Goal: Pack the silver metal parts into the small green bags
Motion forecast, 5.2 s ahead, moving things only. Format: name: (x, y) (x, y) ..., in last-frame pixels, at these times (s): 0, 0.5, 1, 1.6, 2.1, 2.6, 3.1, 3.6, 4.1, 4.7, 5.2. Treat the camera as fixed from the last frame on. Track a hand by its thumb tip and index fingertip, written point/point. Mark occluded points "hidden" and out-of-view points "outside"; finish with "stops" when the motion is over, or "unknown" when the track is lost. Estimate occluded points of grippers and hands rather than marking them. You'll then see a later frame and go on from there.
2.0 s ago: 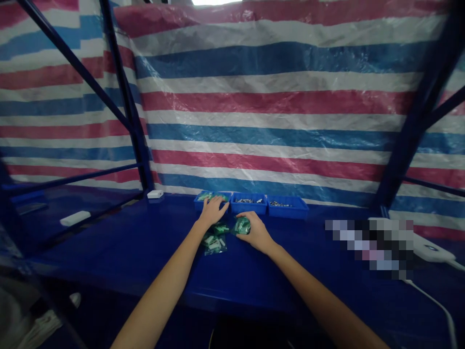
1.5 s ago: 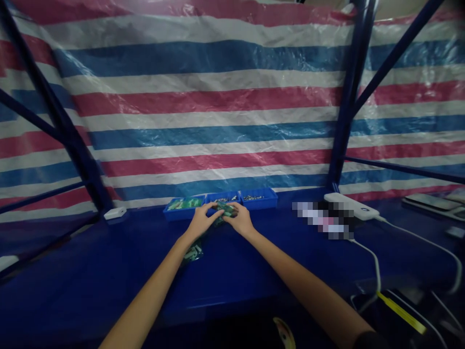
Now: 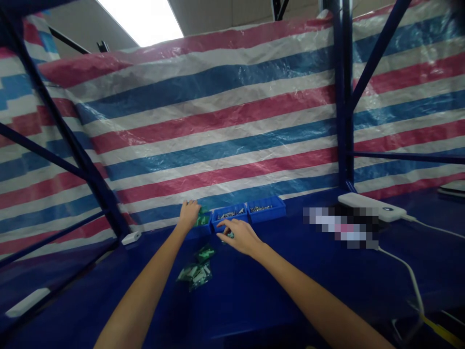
small green bag: (230, 235) (230, 235) (226, 237) (230, 238) (231, 232) (223, 223) (201, 213) (186, 214) (185, 221) hidden hidden
small green bag: (204, 255) (204, 255) (204, 255) (204, 255) (204, 255) (204, 255) (204, 255) (204, 255) (204, 255) (204, 255) (231, 249)
left hand: (197, 210)/(201, 212) (196, 210)/(203, 212) (199, 215)/(204, 216) (224, 217)/(227, 214) (230, 230)/(229, 232) (228, 225)/(224, 228) (206, 210)/(206, 210) (187, 213)/(190, 210) (187, 217)/(189, 218) (191, 218)/(194, 210) (231, 253)/(233, 244)
right hand: (218, 235)/(217, 228) (217, 236)/(216, 230) (223, 245)/(222, 233) (229, 243)/(231, 232) (232, 236)/(233, 223) (229, 223)/(232, 216) (227, 229)/(228, 223) (224, 231)/(223, 236) (223, 232)/(222, 238) (223, 240)/(222, 242) (230, 237)/(230, 239)

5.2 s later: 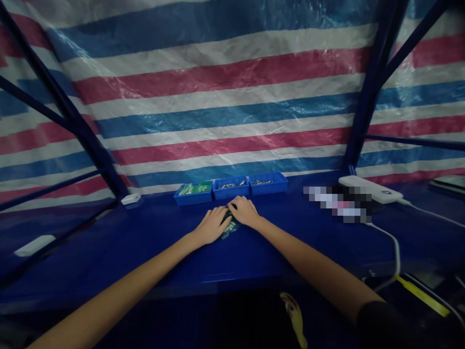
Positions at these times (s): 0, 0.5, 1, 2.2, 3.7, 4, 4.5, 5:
small green bag: (230, 215) (235, 204) (229, 194) (208, 186) hidden hidden hidden hidden
small green bag: (191, 232) (191, 232) (191, 232) (191, 232) (222, 222) (227, 204) (225, 191) (214, 185)
left hand: (231, 218)/(233, 211) (236, 199)/(236, 202) (224, 188)/(227, 190) (212, 186)/(211, 186) (213, 191)/(215, 189) (221, 194)/(222, 196) (226, 194)/(224, 193) (213, 187)/(212, 187)
right hand: (230, 204)/(229, 206) (237, 191)/(236, 200) (229, 194)/(231, 191) (232, 192)/(234, 187) (224, 224)/(228, 217) (226, 206)/(230, 203) (230, 197)/(231, 192) (231, 192)/(234, 185)

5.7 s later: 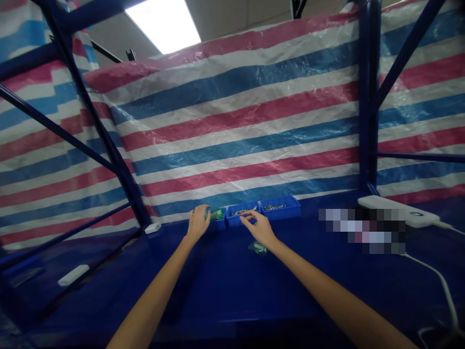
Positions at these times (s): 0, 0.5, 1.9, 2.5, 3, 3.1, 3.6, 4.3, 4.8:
small green bag: (212, 212) (201, 215) hidden hidden hidden hidden hidden hidden hidden
small green bag: (258, 248) (258, 248) (248, 231) (237, 220) (232, 231) (234, 231) (212, 216) hidden hidden
left hand: (210, 213)/(212, 208) (199, 217)/(201, 216) (216, 213)/(217, 211) (236, 225)/(233, 219) (234, 234)/(231, 231) (234, 234)/(230, 233) (213, 214)/(215, 211) (226, 222)/(226, 217) (246, 238)/(249, 237)
right hand: (242, 218)/(241, 216) (240, 224)/(239, 223) (245, 239)/(247, 230) (238, 226)/(239, 215) (238, 231)/(238, 228) (238, 231)/(237, 226) (238, 228)/(238, 225) (242, 233)/(240, 233) (255, 236)/(252, 234)

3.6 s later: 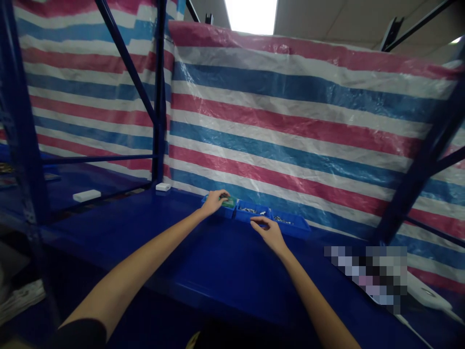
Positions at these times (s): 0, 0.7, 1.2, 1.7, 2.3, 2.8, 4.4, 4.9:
blue plastic tray: (291, 224) (291, 224) (291, 224) (294, 223) (293, 237) (296, 238) (294, 229) (300, 236)
pile of silver metal parts: (283, 220) (283, 220) (283, 220) (283, 218) (294, 235) (300, 244) (280, 257) (282, 252)
left hand: (228, 199)/(230, 197) (238, 211)/(239, 208) (252, 234)/(253, 235) (251, 233)/(253, 234) (277, 240)/(279, 234) (300, 235)/(300, 225) (290, 244)/(287, 235) (293, 242)/(292, 227)
right hand: (252, 222)/(250, 220) (251, 228)/(248, 228) (258, 237)/(255, 233) (283, 224)/(287, 218) (302, 229)/(307, 230) (305, 231)/(307, 229) (298, 227)/(299, 220) (311, 235)/(310, 226)

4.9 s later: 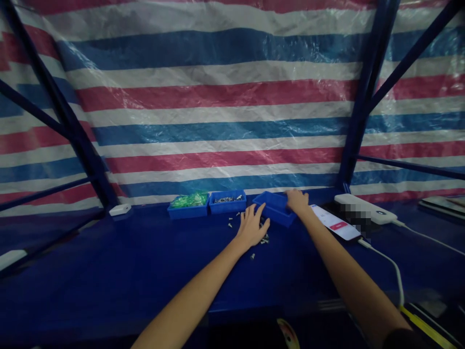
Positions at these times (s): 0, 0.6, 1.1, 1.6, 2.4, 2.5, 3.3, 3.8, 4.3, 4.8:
blue plastic tray: (277, 207) (272, 202) (265, 197) stops
pile of silver metal parts: (260, 233) (260, 229) (264, 230) (267, 226) (256, 224) (256, 224) (261, 222) (263, 226) (265, 224) (268, 223)
left hand: (269, 219)/(266, 204) (261, 218)/(247, 211) (275, 249)/(261, 212) (285, 238)/(271, 210) (238, 214)/(234, 199) (237, 214)/(234, 199) (232, 215)/(235, 206) (261, 256)/(257, 228) (287, 233)/(280, 218) (280, 241)/(270, 218)
right hand: (286, 203)/(284, 195) (266, 208)/(260, 202) (266, 206)/(256, 202) (268, 203)/(260, 199) (277, 258)/(264, 255) (278, 258)/(265, 253) (244, 237)/(244, 235) (261, 203)/(262, 208) (276, 215)/(278, 215) (265, 201)/(265, 197)

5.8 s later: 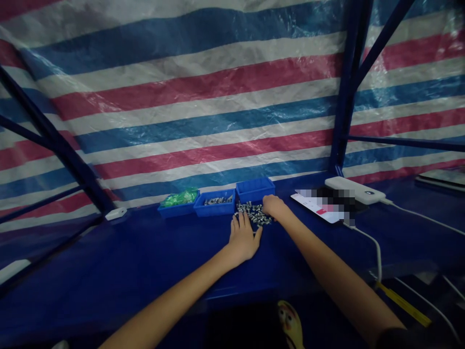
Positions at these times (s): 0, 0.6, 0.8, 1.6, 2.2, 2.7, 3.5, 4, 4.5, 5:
blue plastic tray: (216, 204) (216, 204) (216, 204) (213, 205) (206, 206) (209, 205) (213, 208) (203, 211) (212, 207) (227, 186)
pile of silver metal parts: (255, 213) (258, 212) (261, 212) (243, 220) stops
pile of longer silver metal parts: (217, 201) (217, 201) (217, 201) (209, 203) (206, 206) (209, 204) hidden hidden (227, 238) (228, 233)
left hand: (261, 227)/(246, 213) (262, 210)/(247, 198) (262, 208)/(247, 199) (235, 202)/(230, 198) (225, 210)/(227, 210) (222, 211)/(227, 212) (223, 204)/(220, 200) unknown
right hand: (262, 211)/(261, 206) (255, 195)/(253, 189) (255, 191)/(253, 190) (255, 192)/(253, 189) (232, 193)/(235, 193) unknown

